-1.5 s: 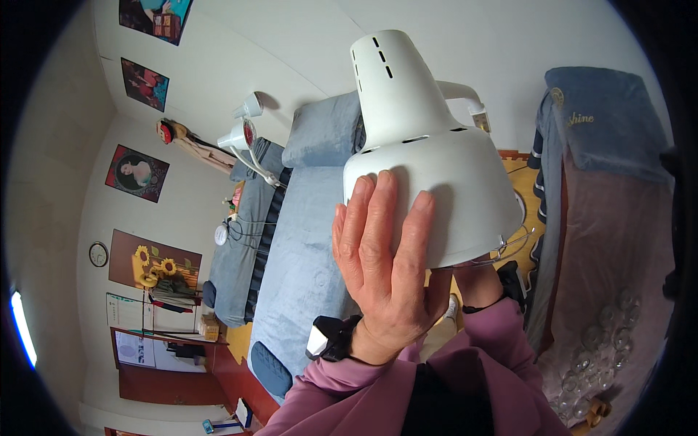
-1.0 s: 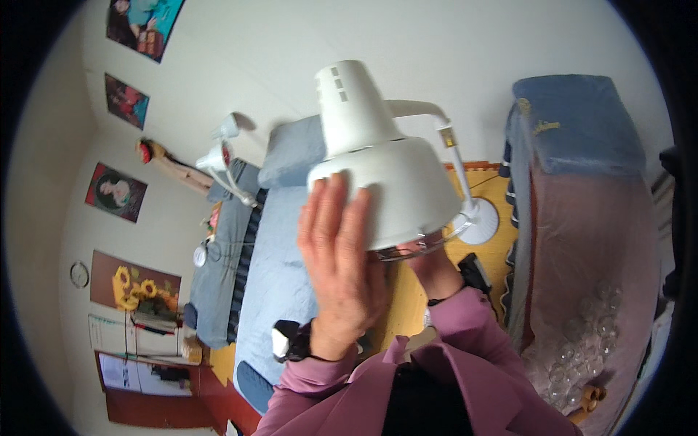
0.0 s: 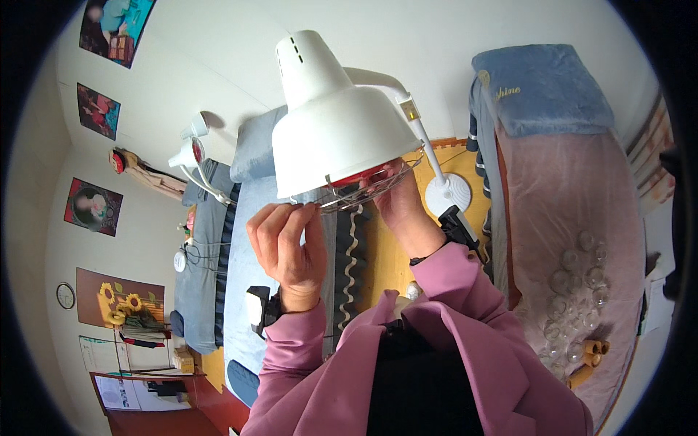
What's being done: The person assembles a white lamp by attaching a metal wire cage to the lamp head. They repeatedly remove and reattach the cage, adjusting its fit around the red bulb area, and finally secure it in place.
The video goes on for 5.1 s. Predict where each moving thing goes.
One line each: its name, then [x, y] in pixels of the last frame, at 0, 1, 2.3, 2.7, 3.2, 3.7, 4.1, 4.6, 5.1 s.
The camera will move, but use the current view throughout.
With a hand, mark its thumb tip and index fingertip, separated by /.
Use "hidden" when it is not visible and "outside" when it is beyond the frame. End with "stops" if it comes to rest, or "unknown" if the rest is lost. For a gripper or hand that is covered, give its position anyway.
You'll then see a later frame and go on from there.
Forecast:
white floor lamp: [336, 122] [336, 122] [336, 118] [339, 117] [333, 128] [325, 135] [313, 137] [272, 134] [258, 120]
metal wire cage: [360, 191] [363, 194] [341, 192] [341, 175] [331, 178] [324, 189] [306, 193] [303, 192] [299, 185]
left hand: [311, 205]/[309, 207] [302, 209]/[299, 211] [319, 200]/[299, 180] [314, 199]/[282, 179] [307, 199]/[282, 175] [297, 206]/[271, 186] [272, 218]/[242, 187] [269, 163]/[293, 142] [263, 146]/[279, 131]
right hand: [385, 152]/[372, 150] [402, 160]/[379, 159] [402, 167]/[376, 157] [371, 165]/[357, 156] [352, 163]/[348, 159] [345, 169]/[339, 159] [341, 170]/[337, 159] [343, 174]/[340, 162] [351, 166]/[344, 162]

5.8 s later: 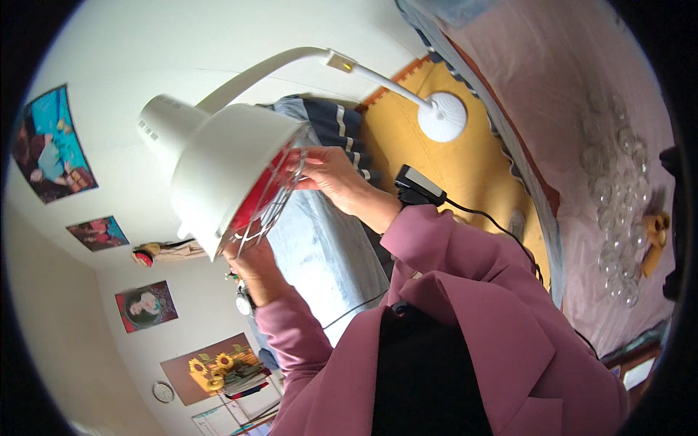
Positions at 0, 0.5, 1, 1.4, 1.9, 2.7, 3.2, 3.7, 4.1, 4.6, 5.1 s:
white floor lamp: [224, 166] [241, 146] [233, 151] [221, 160] [216, 166] [245, 148] [234, 167] [232, 166] [236, 168] [234, 156] [197, 155]
metal wire cage: [267, 202] [314, 164] [310, 164] [298, 167] [290, 159] [300, 188] [280, 203] [278, 199] [282, 199] [277, 199] [270, 143]
left hand: [224, 227]/[229, 200] [278, 220]/[254, 221] [276, 208]/[244, 223] [264, 204]/[226, 220] [258, 204]/[234, 218] [264, 211]/[246, 212] [247, 227]/[239, 222] [246, 227]/[238, 219] [246, 226]/[236, 219] [250, 242]/[216, 218] [213, 215]/[171, 133]
right hand: [287, 159]/[280, 160] [310, 139]/[305, 139] [357, 138]/[349, 88] [333, 133]/[328, 98] [322, 121]/[325, 89] [299, 179]/[304, 113] [281, 204]/[292, 115] [283, 202]/[292, 114] [285, 201]/[295, 112] [286, 191]/[320, 126] [270, 146]/[314, 92]

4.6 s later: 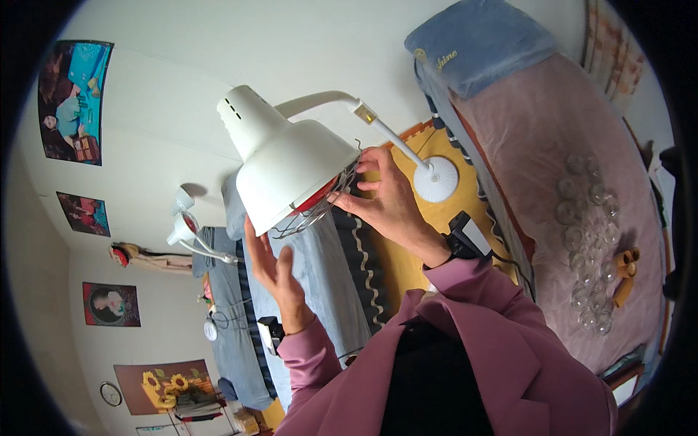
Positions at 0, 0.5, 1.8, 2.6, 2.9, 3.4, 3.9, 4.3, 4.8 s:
white floor lamp: [286, 163] [280, 145] [261, 132] [263, 123] [263, 129] [273, 128] [253, 172] [255, 173] [252, 179]
metal wire cage: [316, 207] [320, 161] [294, 156] [295, 160] [289, 169] [316, 162] [319, 187] [317, 197] [313, 204]
left hand: [284, 239]/[249, 214] [279, 197]/[256, 121] [249, 170]/[235, 112] [256, 178]/[230, 111] [237, 201]/[212, 175] [281, 182]/[254, 181] [296, 195]/[285, 200] [305, 200]/[307, 200] [306, 205]/[310, 210]
right hand: [328, 201]/[361, 158] [327, 161]/[362, 131] [311, 152]/[342, 132] [297, 165]/[336, 134] [305, 160]/[335, 124] [342, 149]/[361, 114] [287, 187]/[264, 168] [284, 197]/[266, 199] [286, 209]/[269, 206]

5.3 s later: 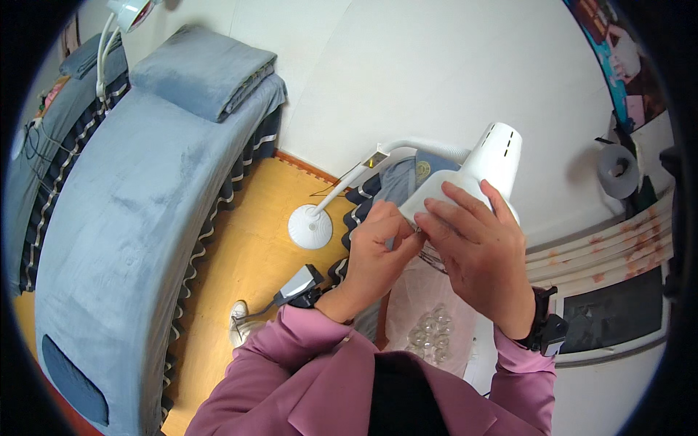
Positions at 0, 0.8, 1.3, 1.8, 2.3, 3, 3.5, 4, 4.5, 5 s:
white floor lamp: [471, 191] [557, 249] [519, 259] [478, 233] [498, 220] [455, 184] [418, 227] [420, 212] [451, 211] [533, 291]
metal wire cage: [431, 257] hidden hidden hidden [468, 301] [483, 340] [507, 339] [488, 333] [490, 314] [501, 310]
left hand: [418, 236]/[407, 243] [434, 259]/[442, 209] [449, 197]/[448, 185] [412, 171]/[407, 165] [457, 180]/[467, 168] [425, 161]/[423, 156] [412, 170]/[420, 159] [432, 191]/[435, 179] [455, 200]/[457, 182] [490, 327]/[526, 314]
right hand: [445, 242]/[430, 219] [569, 276]/[576, 285] [551, 289]/[549, 277] [414, 295]/[426, 295] [458, 300]/[474, 299] [485, 352]/[488, 335] [486, 348]/[513, 336] [455, 342]/[497, 339] [452, 328]/[498, 325] [460, 311]/[505, 317]

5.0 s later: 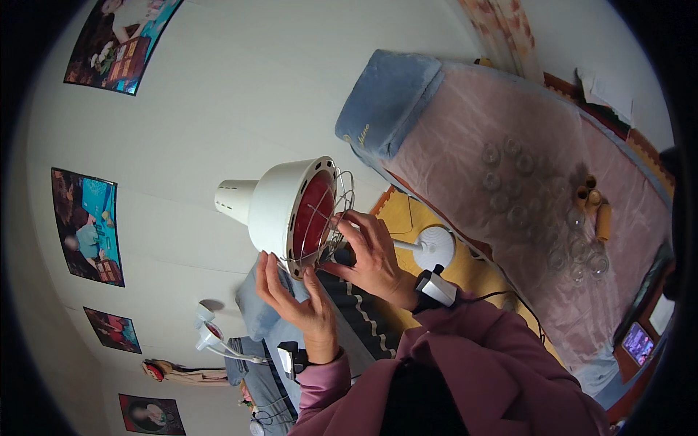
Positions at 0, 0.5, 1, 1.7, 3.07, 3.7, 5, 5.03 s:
white floor lamp: [279, 209] [288, 212] [303, 204] [304, 205] [302, 196] [294, 207] [297, 218] [297, 219]
metal wire cage: [327, 221] [336, 220] [363, 218] [382, 214] [354, 214] [349, 221] stops
left hand: [311, 266]/[269, 255] [316, 271]/[279, 256] [341, 268]/[300, 246] [360, 273]/[319, 255] [316, 258]/[312, 245] [310, 276]/[287, 261] [331, 260]/[325, 250] [330, 262]/[325, 250]
right hand: [325, 265]/[334, 216] [339, 266]/[344, 215] [362, 265]/[370, 213] [382, 257]/[394, 207] [359, 264]/[363, 207] [357, 266]/[358, 209] [345, 253]/[348, 215] [347, 251]/[348, 214]

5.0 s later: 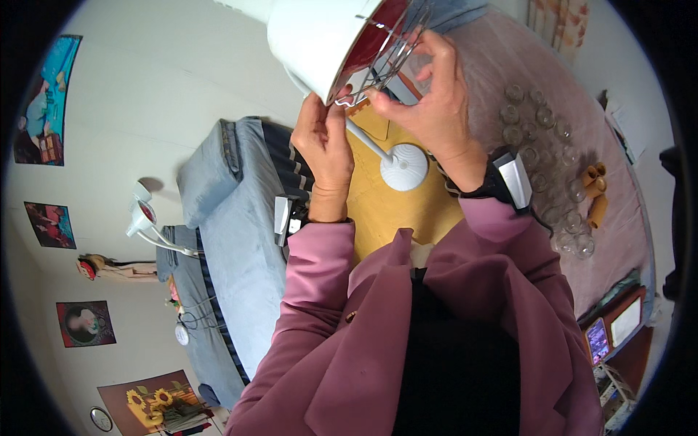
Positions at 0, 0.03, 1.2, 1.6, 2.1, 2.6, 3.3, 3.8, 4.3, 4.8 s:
white floor lamp: [316, 33] [317, 34] [292, 58] [304, 57] [308, 22] [297, 21] [274, 19] [266, 23] [271, 15] [305, 7]
metal wire cage: [387, 54] [388, 54] [368, 70] [366, 52] [366, 52] [359, 55] [334, 53] [325, 54] [339, 46] [361, 41]
left hand: [340, 100]/[335, 86] [340, 101]/[336, 86] [316, 111]/[317, 95] [307, 108]/[318, 92] [311, 106]/[318, 84] [310, 104]/[314, 78] [315, 108]/[296, 84] [322, 94]/[278, 87] [320, 88]/[281, 79] [339, 83]/[297, 71]
right hand: [370, 91]/[411, 33] [373, 90]/[412, 32] [341, 112]/[380, 47] [338, 104]/[376, 40] [346, 102]/[381, 36] [338, 95]/[376, 39] [309, 103]/[347, 41] [318, 89]/[338, 39] [355, 72]/[368, 30] [379, 69]/[388, 31]

